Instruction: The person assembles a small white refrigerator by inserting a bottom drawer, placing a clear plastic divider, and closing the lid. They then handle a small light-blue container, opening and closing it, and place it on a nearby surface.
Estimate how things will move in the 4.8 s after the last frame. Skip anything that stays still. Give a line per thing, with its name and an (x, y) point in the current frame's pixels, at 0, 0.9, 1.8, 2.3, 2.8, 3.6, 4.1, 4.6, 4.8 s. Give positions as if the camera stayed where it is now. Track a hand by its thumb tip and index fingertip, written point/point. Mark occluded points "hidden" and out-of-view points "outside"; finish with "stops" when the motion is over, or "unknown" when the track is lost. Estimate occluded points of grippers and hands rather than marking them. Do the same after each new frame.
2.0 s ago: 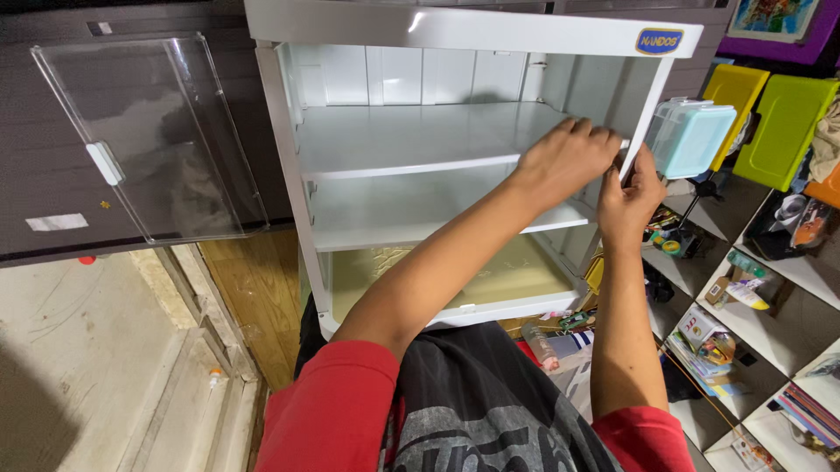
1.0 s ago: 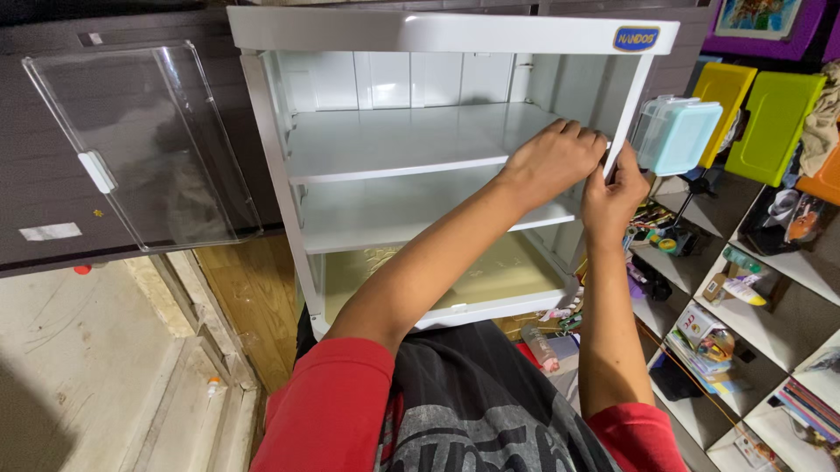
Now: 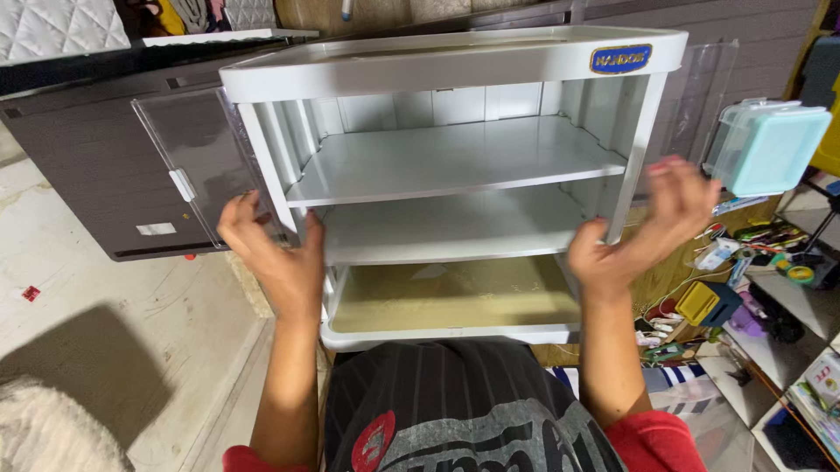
small white plastic cabinet with shelves: (453, 197) (448, 191) (453, 186) (456, 185) (451, 180) (450, 189) stops
left hand: (309, 218)/(269, 198) (278, 211)/(252, 185) (281, 203)/(264, 175) (290, 200)/(281, 203) (288, 204)/(282, 191) (258, 216)/(273, 187) (365, 275)/(276, 223) (352, 265)/(283, 231) (353, 265)/(283, 231)
right hand: (604, 213)/(649, 167) (314, 204)/(304, 186) (316, 191)/(320, 192) (313, 192)/(319, 191) (337, 215)/(327, 179) (638, 179)/(628, 148) (573, 249)/(629, 185) (595, 241)/(642, 189) (601, 237)/(648, 193)

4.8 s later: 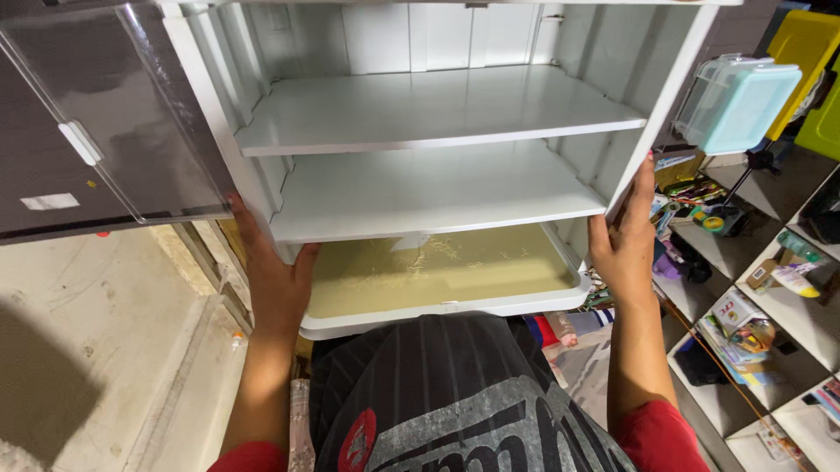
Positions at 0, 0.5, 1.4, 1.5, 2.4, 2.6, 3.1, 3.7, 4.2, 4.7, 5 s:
small white plastic cabinet with shelves: (440, 151) (429, 150) (435, 144) (441, 144) (452, 140) (452, 148) (457, 193) stops
left hand: (320, 237)/(231, 198) (287, 238)/(233, 195) (293, 236)/(252, 186) (296, 234)/(256, 189) (301, 235)/(271, 220) (313, 253)/(260, 215) (180, 86)/outside outside outside outside/(261, 5) outside/(267, 18)
right hand: (595, 205)/(650, 156) (601, 208)/(633, 168) (605, 207)/(620, 178) (610, 209)/(622, 180) (598, 206)/(616, 168) (600, 205)/(624, 152) (781, 125)/(774, 47) (712, 43)/(678, 7) (723, 42)/(678, 17) (634, 55)/(682, 15) (630, 59)/(685, 17)

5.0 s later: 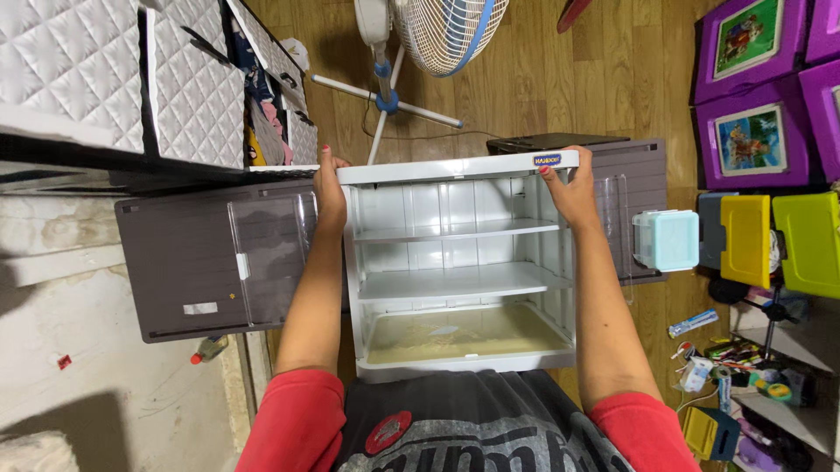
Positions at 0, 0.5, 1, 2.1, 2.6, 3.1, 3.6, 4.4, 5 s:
small white plastic cabinet with shelves: (459, 262) (458, 257) (460, 253) (461, 257) (464, 265) (463, 287) (454, 287) (448, 271) (449, 266)
left hand: (325, 149)/(346, 170) (312, 156)/(343, 169) (308, 158)/(342, 172) (322, 177)/(330, 181) (308, 222)/(315, 214) (305, 285)/(309, 274) (279, 326)/(261, 248) (291, 332)/(266, 235) (317, 340)/(293, 258)
right hand: (539, 168)/(566, 150) (567, 156)/(562, 152) (569, 146)/(560, 151) (604, 166)/(588, 149) (645, 211)/(614, 173) (694, 260)/(637, 210) (651, 308)/(626, 252) (638, 305)/(648, 237) (596, 307)/(609, 237)

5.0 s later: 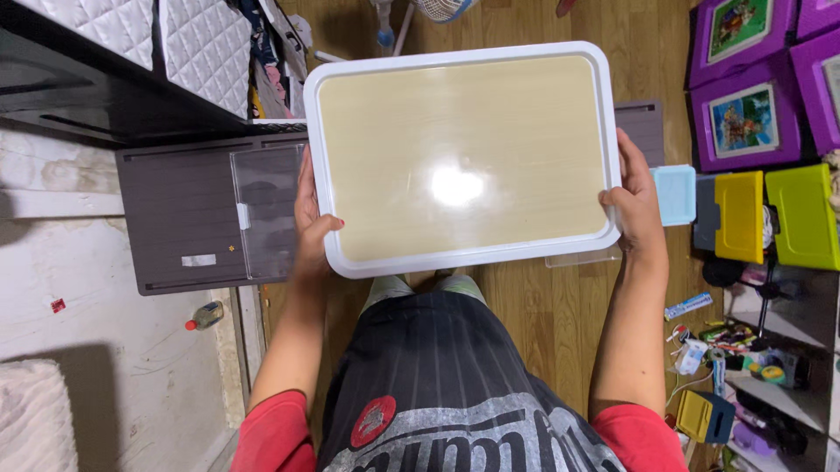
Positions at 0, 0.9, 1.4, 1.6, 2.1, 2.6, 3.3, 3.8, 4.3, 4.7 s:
small white plastic cabinet with shelves: (462, 164) (504, 159) (487, 164) (467, 164) (416, 167) (436, 166) (486, 156) (446, 154) (401, 181) (418, 189)
left hand: (336, 225)/(313, 148) (399, 214)/(365, 191) (388, 176)/(341, 129) (395, 183)/(344, 129) (372, 188)/(324, 123) (387, 190)/(341, 128) (396, 178)/(347, 145) (326, 143)/(299, 116) (286, 103)/(268, 63) (514, 158)/(514, 104)
right hand: (606, 201)/(615, 133) (627, 88)/(634, 79) (583, 71)/(601, 38) (392, 69)/(394, 89) (308, 104)/(336, 115) (269, 31)/(277, 34) (434, 133)/(444, 107) (600, 187)/(596, 183) (516, 287)/(530, 275) (558, 271)/(541, 267)

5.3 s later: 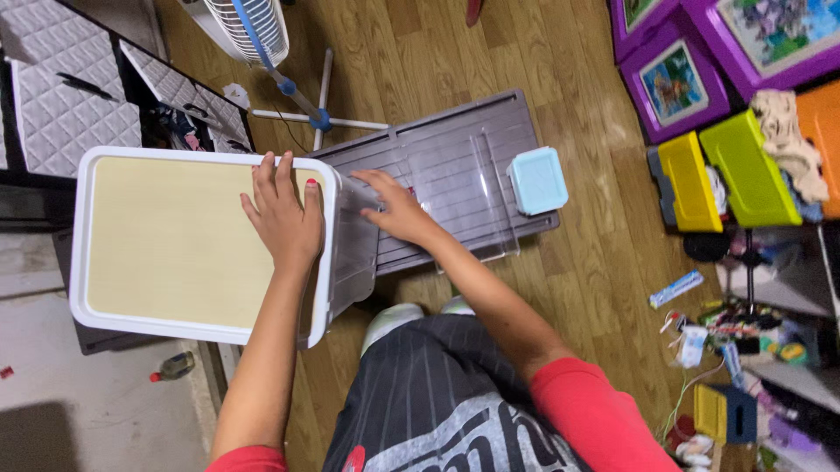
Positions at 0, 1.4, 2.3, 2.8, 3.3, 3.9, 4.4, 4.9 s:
small white plastic cabinet with shelves: (220, 245) (168, 247) (261, 214) (279, 244) (282, 241) (297, 233) (288, 227) (274, 226)
left hand: (312, 187)/(287, 156) (78, 306)/(66, 282) (145, 261)/(137, 259) (172, 247)/(168, 254) (177, 250)/(171, 257) (166, 264)/(193, 251) (160, 281)/(195, 273) (205, 297)/(211, 278)
right hand: (365, 216)/(355, 175) (331, 326)/(323, 245) (369, 261)/(376, 255) (360, 216)/(365, 194) (359, 202)/(369, 183) (382, 199)/(393, 190) (366, 183)/(383, 182) (331, 245)/(318, 235)

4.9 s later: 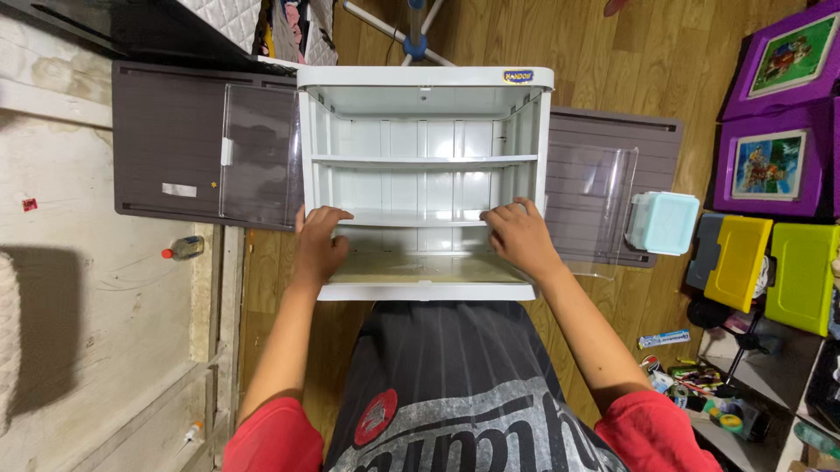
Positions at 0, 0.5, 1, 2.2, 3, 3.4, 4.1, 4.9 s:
small white plastic cabinet with shelves: (425, 184) (425, 186) (425, 189) (443, 199) stops
clear plastic door panel with white handle: (584, 210) (584, 210) (584, 210) (592, 225) (555, 180) (475, 189) (446, 210) (445, 209)
left hand: (336, 236)/(350, 218) (327, 235)/(346, 225) (342, 231)/(355, 204) (516, 186)/(535, 180) (452, 179)/(455, 175) (378, 182)/(363, 143) (381, 215)/(387, 171) (389, 236)/(393, 198)
right hand: (493, 231)/(484, 216) (494, 228)/(494, 211) (577, 218)/(590, 192) (614, 279)/(619, 279) (679, 223)/(670, 216) (609, 205)/(604, 194) (422, 316)/(415, 324) (484, 217)/(491, 239)

